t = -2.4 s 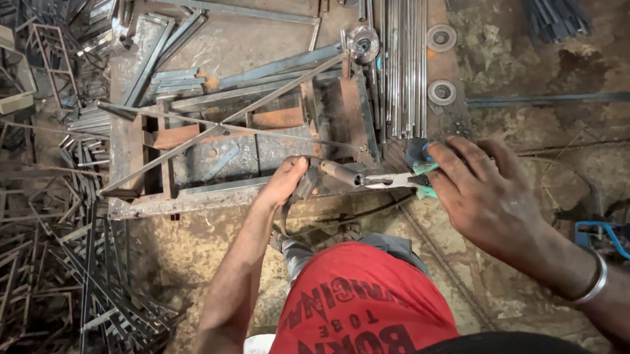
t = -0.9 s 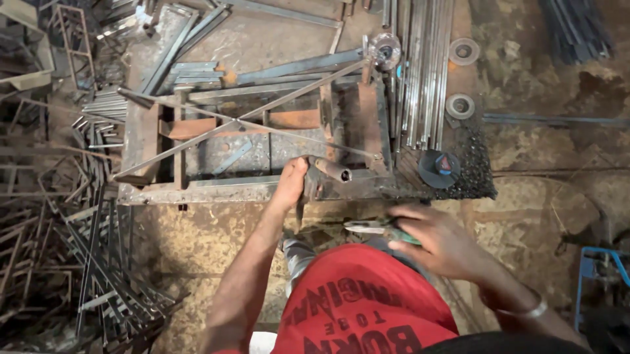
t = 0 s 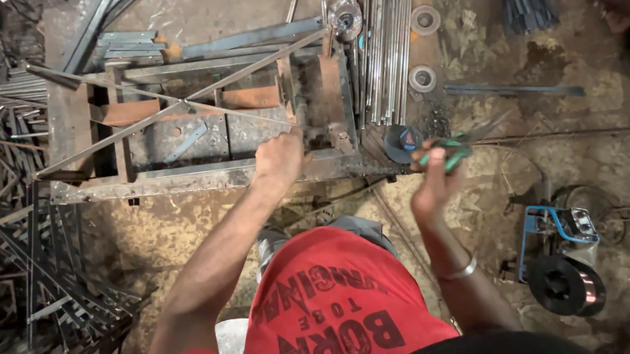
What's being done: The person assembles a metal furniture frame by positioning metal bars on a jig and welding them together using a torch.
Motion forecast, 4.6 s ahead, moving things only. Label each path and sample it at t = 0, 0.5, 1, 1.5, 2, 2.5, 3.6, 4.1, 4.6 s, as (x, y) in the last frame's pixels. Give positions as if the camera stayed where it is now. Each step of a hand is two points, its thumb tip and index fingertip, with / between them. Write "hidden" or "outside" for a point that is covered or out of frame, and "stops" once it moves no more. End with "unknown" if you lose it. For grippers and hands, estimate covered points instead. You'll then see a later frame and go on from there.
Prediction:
welding torch: (298, 138) (267, 165) (266, 157) (278, 138) (338, 122) (407, 53) (234, 53) stops
green-handled pliers: (451, 149) (402, 153) (383, 151) (371, 143) (365, 150) stops
short flat metal strip with holes: (186, 144) (186, 144) (186, 144) (186, 144) (186, 144) (186, 144) hidden hidden (88, 115)
left hand: (310, 157)/(293, 140) (252, 164)/(269, 162) (239, 162)/(270, 163) (272, 142)/(264, 153) (339, 130)/(325, 121) (226, 171)/(227, 165) (215, 156)/(217, 150) (209, 143)/(211, 142) (99, 121)/(98, 112)
right hand: (439, 154)/(434, 149) (397, 157)/(391, 163) (380, 156)/(376, 160) (365, 156)/(371, 138) (317, 189)/(322, 156) (359, 103)/(363, 86) (238, 103)/(253, 82) (204, 190)/(213, 172) (227, 199)/(239, 187)

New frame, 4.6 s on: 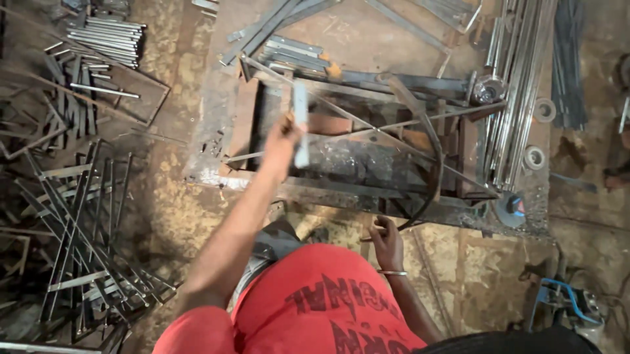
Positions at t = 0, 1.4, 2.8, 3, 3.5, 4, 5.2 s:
left hand: (300, 129)/(298, 120) (291, 115)/(292, 118) stops
right hand: (372, 226)/(379, 216) (317, 180)/(323, 165) (307, 178)/(311, 169) (299, 158)/(297, 161) (289, 148)/(289, 153) stops

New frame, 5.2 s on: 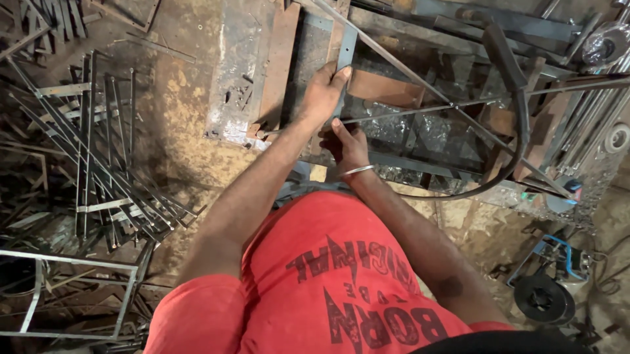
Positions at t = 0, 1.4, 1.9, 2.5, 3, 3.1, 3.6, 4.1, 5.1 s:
short flat metal strip with holes: (344, 71) (343, 71) (347, 64) (348, 61) stops
right hand: (336, 121)/(332, 124) (338, 124)/(332, 121) (340, 122)/(332, 119) (340, 129)/(341, 138) (355, 22)/(356, 32) stops

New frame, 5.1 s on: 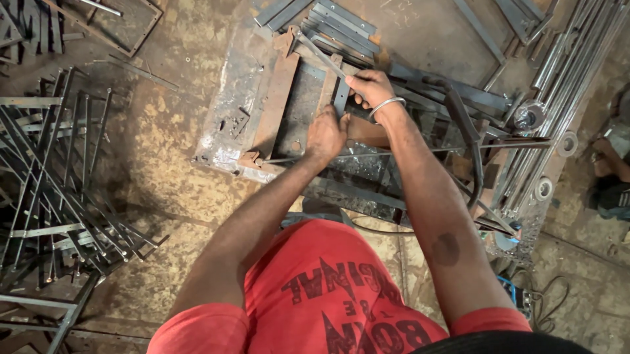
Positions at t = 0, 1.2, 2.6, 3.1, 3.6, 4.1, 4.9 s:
welding torch: (461, 116) (461, 116) (461, 116) (462, 104) (415, 125) (390, 121) (391, 121)
right hand: (348, 79)/(349, 86) (348, 79)/(350, 85) (416, 72)/(431, 67) (452, 116)/(468, 119) (426, 141)/(423, 152) (404, 133)/(403, 149) (403, 133)/(401, 145)

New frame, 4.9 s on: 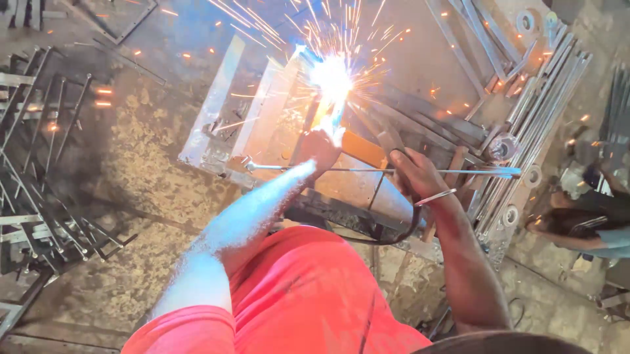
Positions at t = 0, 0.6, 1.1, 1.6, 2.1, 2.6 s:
welding torch: (390, 140) (399, 146) (395, 144) (408, 138) (439, 124) (441, 132)
short flat metal strip with holes: (333, 116) (337, 116) (338, 116) (339, 116) (335, 117) (328, 132)
right hand: (395, 152)/(391, 163) (405, 160)/(402, 170) (399, 160)/(397, 174) (415, 152)/(409, 151) (429, 130)/(445, 124) (332, 166)/(342, 157)

